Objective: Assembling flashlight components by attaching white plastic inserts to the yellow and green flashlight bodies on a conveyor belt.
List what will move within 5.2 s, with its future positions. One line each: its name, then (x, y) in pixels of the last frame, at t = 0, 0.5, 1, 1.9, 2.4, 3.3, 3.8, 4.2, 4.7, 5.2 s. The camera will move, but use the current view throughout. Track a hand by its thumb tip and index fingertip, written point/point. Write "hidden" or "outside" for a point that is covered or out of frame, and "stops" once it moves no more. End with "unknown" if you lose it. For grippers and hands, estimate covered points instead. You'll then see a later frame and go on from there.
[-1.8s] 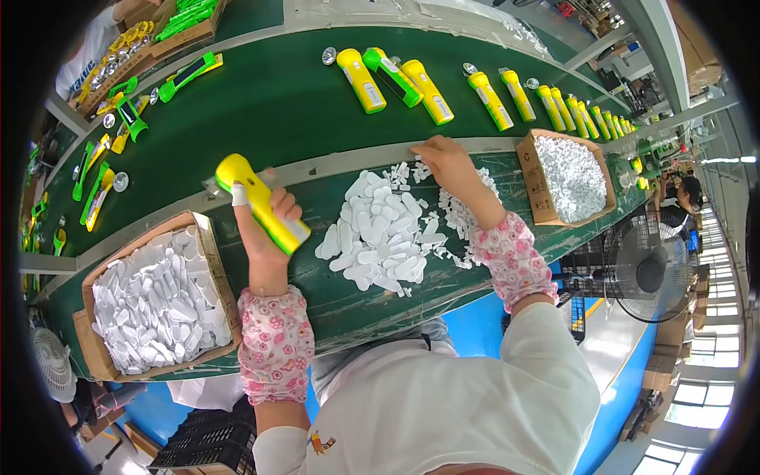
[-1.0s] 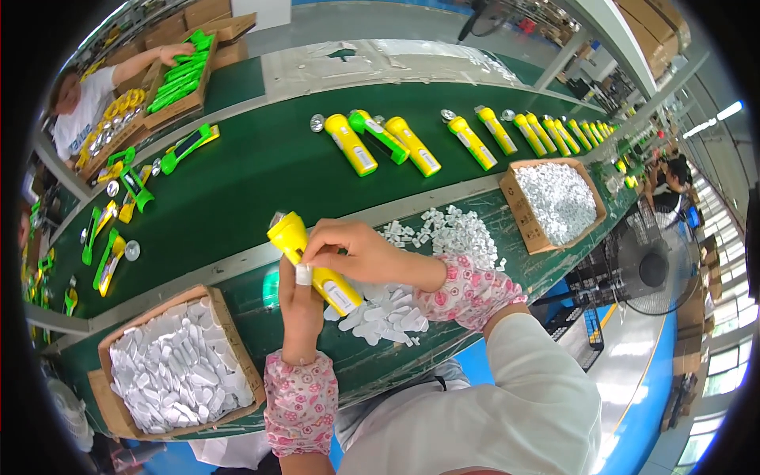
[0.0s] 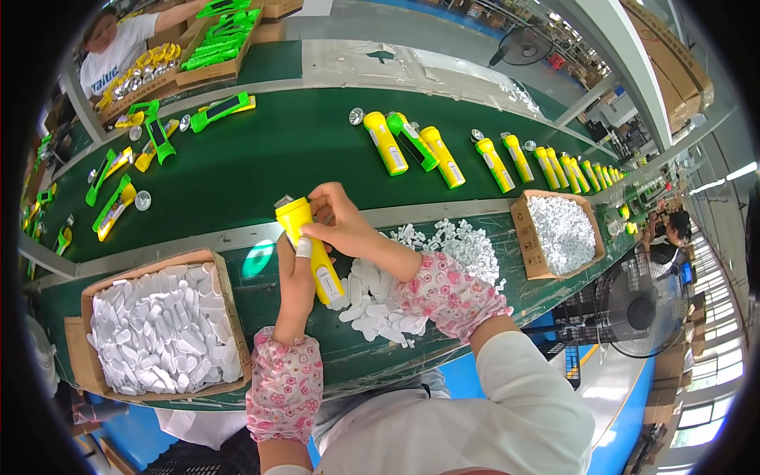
yellow and green flashlight: (310, 251) (251, 239) (330, 157) (319, 196) (311, 229) stops
yellow and green flashlight: (221, 110) (221, 110) (221, 110) (231, 183) (293, 210) (292, 204) (290, 211) (288, 217) (300, 208) (296, 211)
black plastic crate: (196, 461) (196, 461) (196, 461) (196, 461) outside outside outside stops
left hand: (304, 239)/(304, 224) (228, 232)/(238, 217) (151, 247)/(152, 234) (178, 271)/(164, 260) outside outside outside outside outside outside
right hand: (303, 229)/(312, 197) (263, 272)/(252, 212) (347, 180)/(354, 158) (272, 178)/(252, 152) (328, 197)/(306, 173) (325, 192)/(307, 167) unknown

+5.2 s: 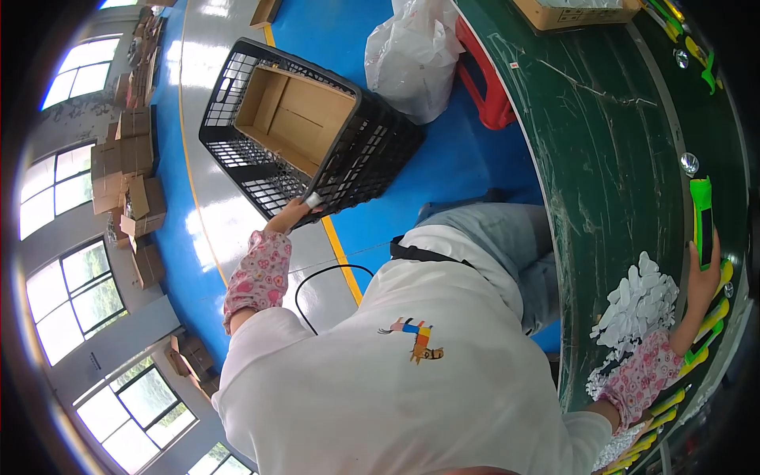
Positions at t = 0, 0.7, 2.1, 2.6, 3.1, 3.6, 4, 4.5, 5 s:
yellow and green flashlight: (703, 222) (696, 218) (682, 219) (692, 261) (689, 263) (699, 268) (703, 269) (702, 264) (692, 238)
black plastic crate: (306, 133) (319, 160) (426, 115) stops
empty cardboard tray: (293, 119) (304, 144) (376, 119) stops
white oval plastic insert: hidden hidden hidden (666, 318) (676, 312) (710, 273) (707, 286) (702, 270) hidden
left hand: (316, 198)/(320, 205) (375, 199)/(381, 203) (689, 197)/(692, 221) (701, 254)/(701, 257) (701, 233)/(703, 254) (703, 255)/(710, 253) (703, 262)/(711, 253) (700, 261)/(709, 250) (695, 219)/(700, 215)
right hand: (699, 245)/(714, 227) (693, 240)/(709, 221) (655, 305)/(664, 300) (662, 317)/(671, 318) (671, 325)/(678, 319) (703, 281)/(714, 279) (703, 294)/(719, 285) (692, 277)/(708, 271) (687, 273)/(698, 261)

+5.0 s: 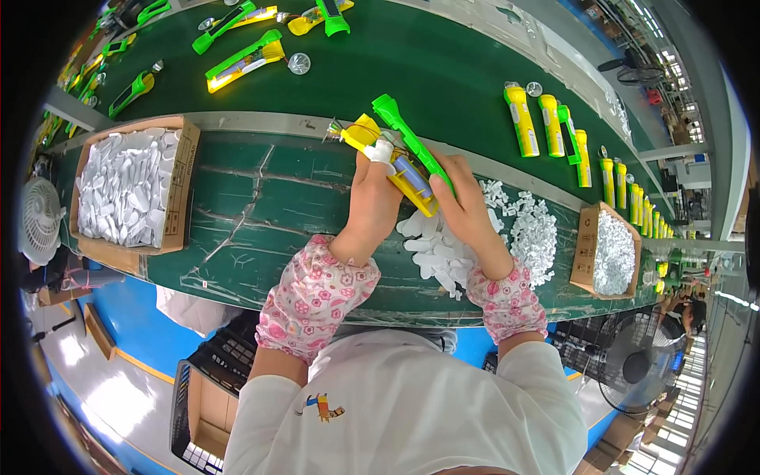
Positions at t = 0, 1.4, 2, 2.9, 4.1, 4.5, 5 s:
yellow and green flashlight: (401, 158) (415, 159) (389, 162) (427, 167) (442, 198) (427, 186) (498, 106)
yellow and green flashlight: (245, 62) (245, 62) (245, 62) (245, 62) (245, 62) (245, 62) (283, 56)
left hand: (382, 149)/(386, 132) (388, 152)/(402, 135) (383, 151)/(398, 138) (383, 141)/(408, 145) (427, 192)/(424, 162) (401, 153)/(414, 140) (271, 81)/(269, 42)
right hand: (433, 180)/(432, 152) (442, 189)/(442, 153) (411, 202)/(413, 160) (523, 205)/(522, 198) (438, 181)/(463, 157) (413, 211)/(430, 158) (488, 119)/(503, 106)

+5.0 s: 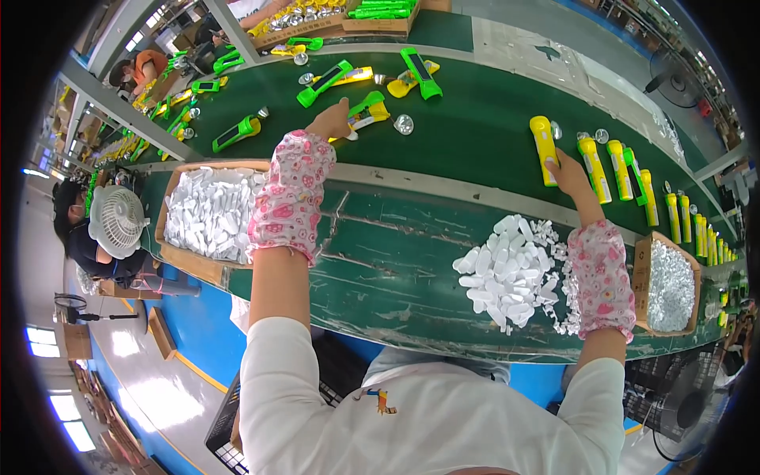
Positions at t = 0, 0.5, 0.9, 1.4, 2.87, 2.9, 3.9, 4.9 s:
yellow and green flashlight: (545, 151) (572, 172) stops
yellow and green flashlight: (359, 115) (403, 168) (399, 200) (471, 216) (510, 235) (510, 233) (501, 230) (518, 233)
white oval plastic insert: hidden hidden hidden (517, 244) (509, 221) (508, 220) hidden hidden
left hand: (352, 136)/(346, 102) (403, 177)/(391, 151) (390, 180)/(406, 188) (430, 185)/(475, 192) (503, 225)/(503, 196) (502, 225)/(501, 196) (488, 223)/(483, 197) (511, 223)/(503, 201)
right hand: (542, 165)/(556, 150) (448, 144)/(446, 140) (528, 223)/(522, 213) (523, 252)/(525, 245) (516, 231)/(519, 217) (516, 231)/(518, 216) (511, 256)/(518, 222) (512, 262)/(522, 227)

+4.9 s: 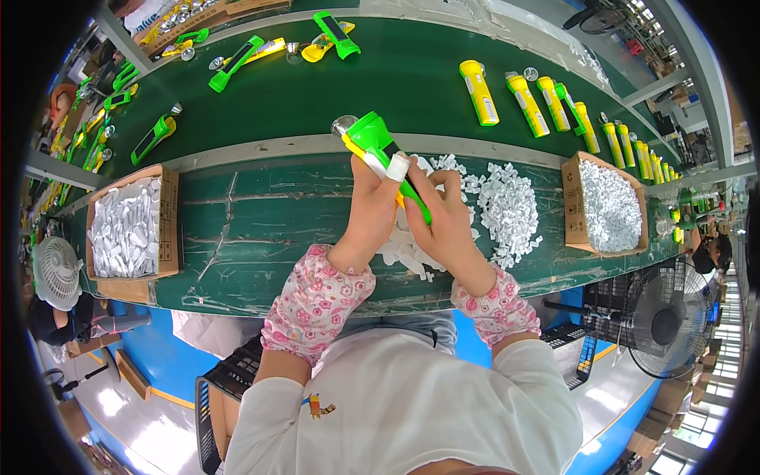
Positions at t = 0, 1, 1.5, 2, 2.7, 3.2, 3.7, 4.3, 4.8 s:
yellow and green flashlight: (388, 165) (349, 158) (411, 180) (395, 184) (378, 92) hidden hidden hidden hidden
cardboard box of white oval inserts: (129, 227) (129, 227) (129, 227) (129, 227) (129, 227) (144, 223) (163, 211) (230, 188) (230, 188)
small white switch piece: hidden hidden (450, 168) (400, 175) hidden hidden hidden hidden hidden
left hand: (398, 160)/(387, 140) (325, 144)/(347, 134) (398, 167)/(412, 155) (398, 188)/(390, 155) (358, 95)/(345, 87) (119, 262)/(125, 266) (130, 310)/(118, 307) (231, 219)/(216, 164) (239, 203)/(221, 157)
right hand: (411, 203)/(412, 162) (490, 175)/(490, 171) (453, 170)/(452, 161) (402, 178)/(412, 154) (404, 119)/(409, 87) (243, 139)/(266, 125) (188, 203)/(188, 202) (273, 202)/(226, 157) (262, 189)/(228, 155)

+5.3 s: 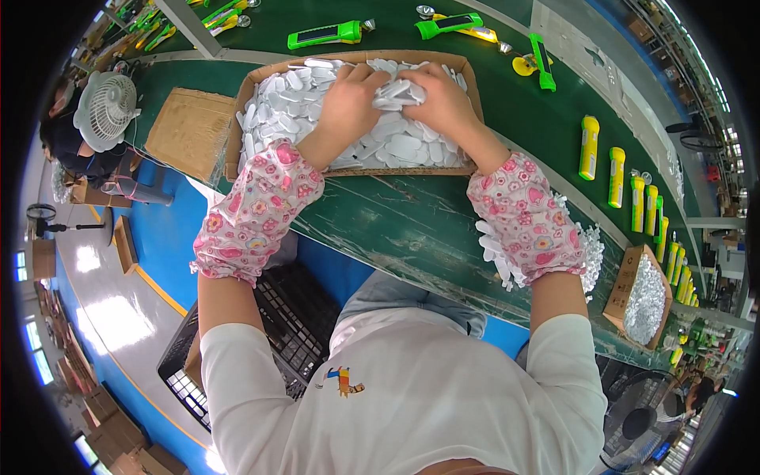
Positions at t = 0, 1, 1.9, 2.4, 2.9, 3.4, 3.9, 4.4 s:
cardboard box of white oval inserts: (354, 116) (354, 116) (355, 112) (497, 86) (660, 280) (656, 297) (660, 291) (657, 304)
handful of white oval inserts: (397, 94) (503, 210) hidden hidden hidden hidden hidden hidden
left hand: (370, 101)/(388, 76) (469, 225)/(491, 194) (223, 143)/(210, 144) (290, 52)/(286, 40) (654, 210)/(652, 203) (661, 240)/(658, 230) (641, 239)/(637, 229) (625, 274)/(634, 250)
right hand: (408, 108)/(400, 77) (513, 239)/(524, 186) (462, 112)/(453, 123) (601, 154)/(586, 138) (663, 357)/(660, 347) (653, 364)/(651, 358) (650, 365)/(647, 362) (646, 369)/(644, 366)

